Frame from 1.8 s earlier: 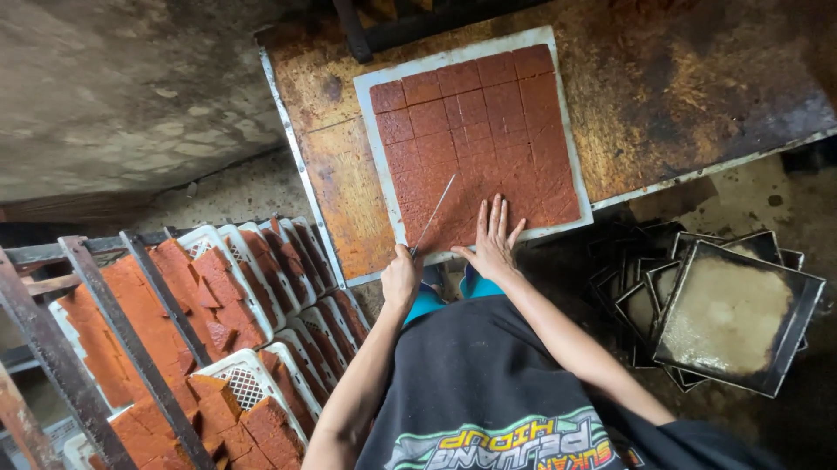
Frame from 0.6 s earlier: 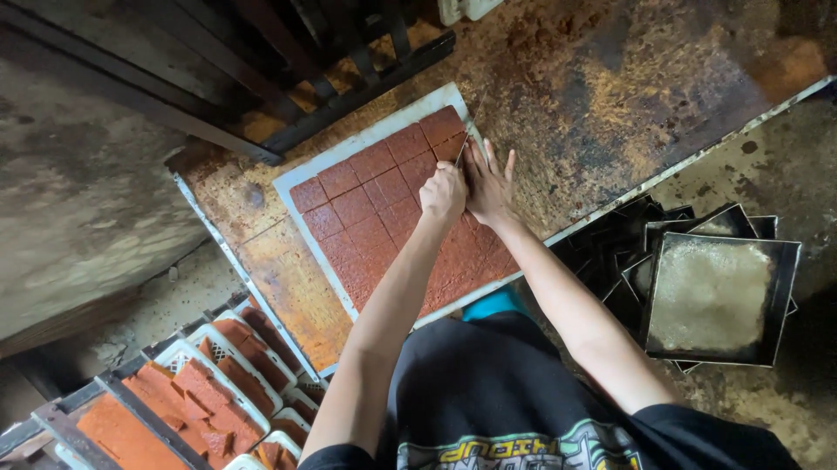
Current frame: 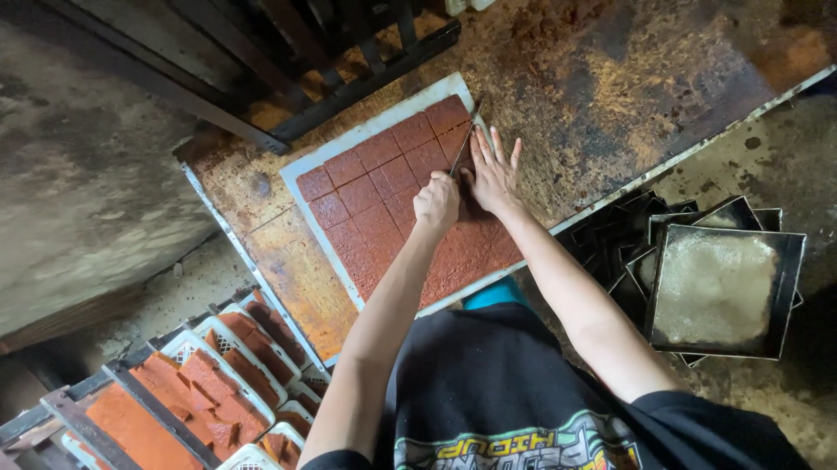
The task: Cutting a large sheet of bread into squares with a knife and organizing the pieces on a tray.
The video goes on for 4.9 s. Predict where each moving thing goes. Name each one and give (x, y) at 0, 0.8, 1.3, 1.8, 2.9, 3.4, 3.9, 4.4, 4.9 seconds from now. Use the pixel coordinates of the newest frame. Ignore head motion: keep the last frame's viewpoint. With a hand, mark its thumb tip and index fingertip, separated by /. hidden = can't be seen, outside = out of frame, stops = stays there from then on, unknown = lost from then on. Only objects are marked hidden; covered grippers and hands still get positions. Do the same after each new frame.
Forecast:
long serrated knife: (462, 149) (451, 186) (444, 211) (428, 240) (413, 275) (407, 283) (400, 296) (393, 308) (388, 317)
left hand: (442, 180)/(433, 171) (437, 216)/(420, 206) (428, 234)/(414, 223) (414, 264)/(400, 253) (400, 303)/(386, 293) (389, 317)/(379, 305) (381, 331)/(378, 329) (380, 345)/(369, 349) (377, 350)/(367, 355)
right hand: (460, 170)/(471, 133) (451, 197)/(463, 158) (440, 231)/(453, 190) (438, 230)/(451, 189) (414, 293)/(423, 252) (405, 342)/(402, 315) (412, 336)/(394, 317) stops

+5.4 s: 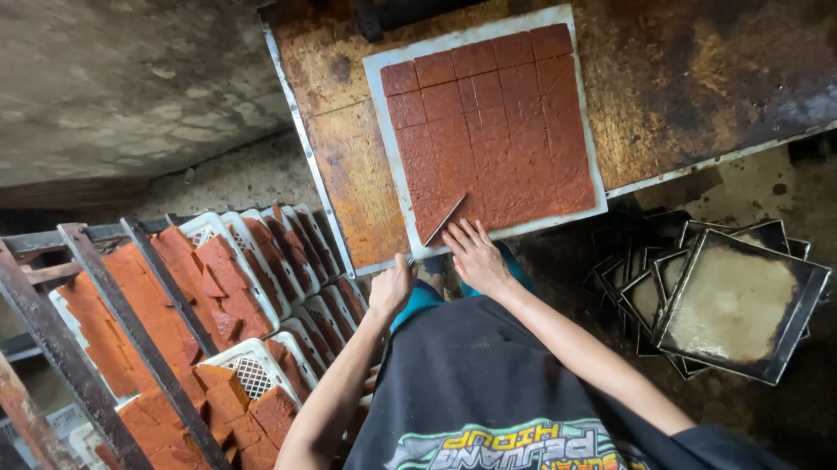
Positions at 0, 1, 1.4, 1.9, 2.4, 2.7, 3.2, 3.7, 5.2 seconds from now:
long serrated knife: (433, 235) (544, 54) (537, 69) (541, 73) (535, 84) (525, 96) (512, 115) (500, 130) (458, 188)
left hand: (418, 268)/(404, 269) (539, 78)/(521, 81) (536, 82)/(515, 88) (522, 90)/(514, 77) (507, 108)/(503, 98) (494, 123)/(489, 111) (490, 138)/(479, 127) (480, 151)/(468, 137) (445, 209)/(428, 193)
right hand: (456, 259)/(442, 233) (545, 100)/(563, 52) (536, 96)/(549, 56) (545, 102)/(551, 67) (543, 90)/(558, 61) (545, 85)/(561, 53) (515, 128)/(528, 96) (500, 154)/(512, 116) (467, 201)/(480, 168)

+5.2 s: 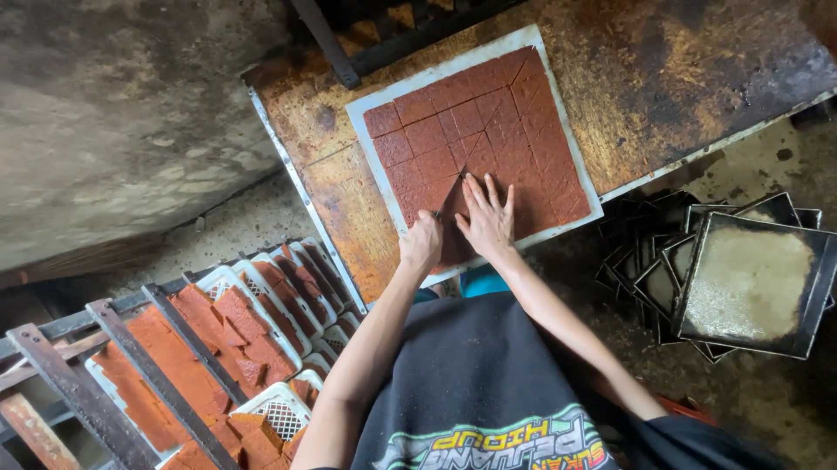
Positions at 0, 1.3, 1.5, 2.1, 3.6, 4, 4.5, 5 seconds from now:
long serrated knife: (447, 201) (421, 232) (418, 241) (404, 259) (478, 84) (479, 82) (474, 94) (465, 108)
left hand: (438, 222)/(420, 210) (410, 263)/(399, 267) (410, 266)/(396, 269) (386, 303)/(381, 304) (469, 111)/(454, 116) (462, 106)/(449, 97) (457, 119)/(442, 111) (447, 136)/(433, 129)
right hand: (456, 215)/(463, 181) (428, 262)/(423, 236) (427, 261)/(423, 236) (427, 259)/(421, 233) (485, 126)/(481, 84) (490, 122)/(485, 81) (482, 108)/(487, 77) (482, 103)/(487, 72)

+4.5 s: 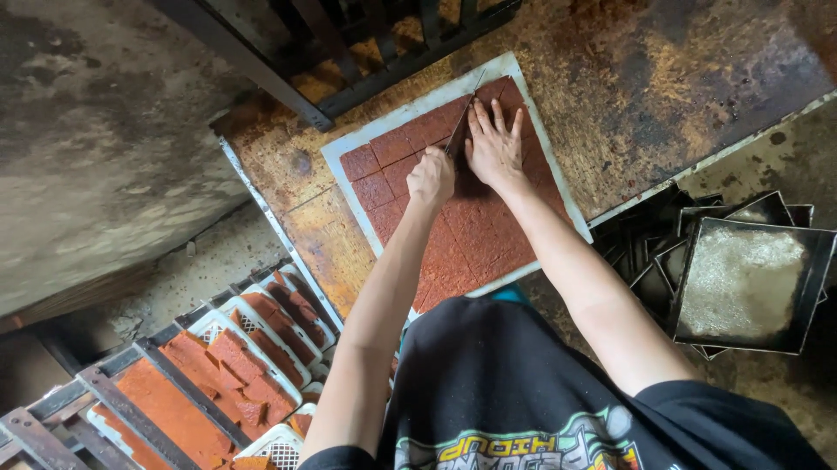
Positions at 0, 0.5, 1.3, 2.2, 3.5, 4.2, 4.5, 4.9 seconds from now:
long serrated knife: (459, 127) (450, 142) (438, 164) (429, 193) (406, 227) (395, 246) (369, 299) (352, 249)
left hand: (443, 154)/(427, 145) (434, 171)/(418, 164) (427, 191)/(410, 180) (422, 213)/(400, 205) (403, 250)/(391, 256) (391, 277)/(376, 282) (360, 341)/(347, 345) (355, 295)/(347, 300)
right hand: (468, 143)/(471, 110) (467, 139)/(471, 106) (440, 227)/(436, 188) (434, 213)/(437, 180) (416, 260)/(412, 228) (410, 272)/(399, 248) (410, 270)/(399, 246) (388, 256)/(380, 245)

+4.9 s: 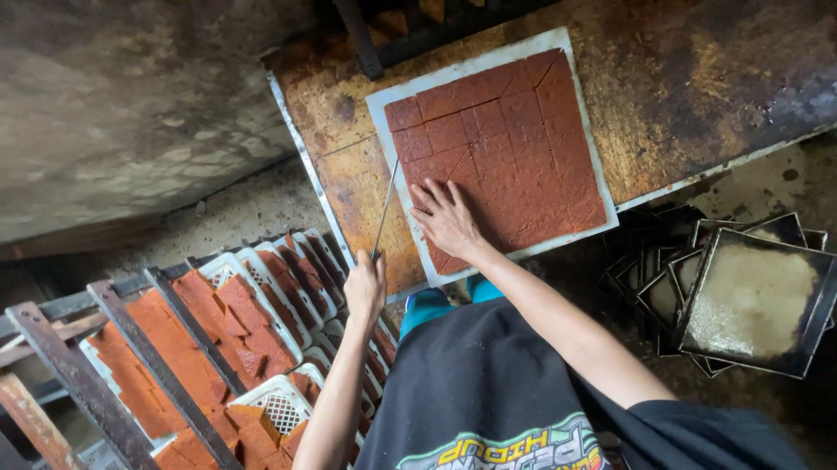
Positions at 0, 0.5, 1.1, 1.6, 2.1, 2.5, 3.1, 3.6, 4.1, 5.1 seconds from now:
long serrated knife: (385, 213) (468, 96) (481, 96) (469, 118) (453, 137) (451, 145) (435, 171) (434, 175) (414, 199) (437, 112)
left hand: (382, 258)/(372, 263) (462, 123)/(445, 128) (460, 120)/(448, 109) (451, 143)/(433, 134) (438, 163)/(418, 153) (433, 169)/(418, 156) (428, 192)/(407, 180) (424, 197)/(408, 200) (407, 225)/(391, 232) (431, 136)/(415, 143)
right hand: (420, 224)/(412, 212) (469, 142)/(473, 110) (482, 134)/(483, 96) (471, 123)/(485, 96) (471, 121)/(486, 92) (446, 195)/(444, 165) (447, 187)/(445, 162) (434, 217)/(430, 191) (433, 212)/(428, 186) (437, 168)/(433, 148)

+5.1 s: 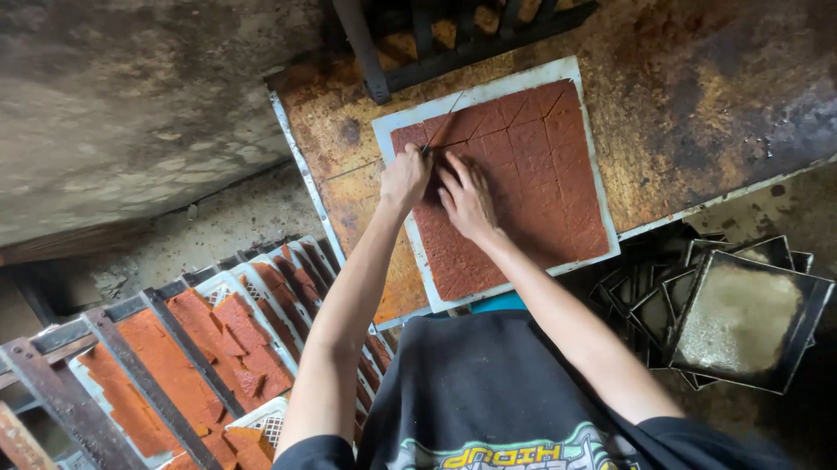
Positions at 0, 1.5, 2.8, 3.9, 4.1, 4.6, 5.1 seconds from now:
long serrated knife: (439, 131) (419, 161) (353, 266) (485, 280) (498, 302) (399, 279) (390, 143)
left hand: (433, 156)/(417, 161) (410, 186)/(395, 193) (347, 301)/(337, 309) (430, 322)/(405, 307) (431, 338)/(407, 317) (378, 322)/(383, 323) (381, 188)/(366, 195)
right hand: (440, 189)/(436, 170) (422, 211)/(412, 183) (527, 152)/(450, 126) (590, 198)/(490, 142) (598, 209)/(495, 153) (648, 206)/(524, 145) (430, 185)/(437, 154)

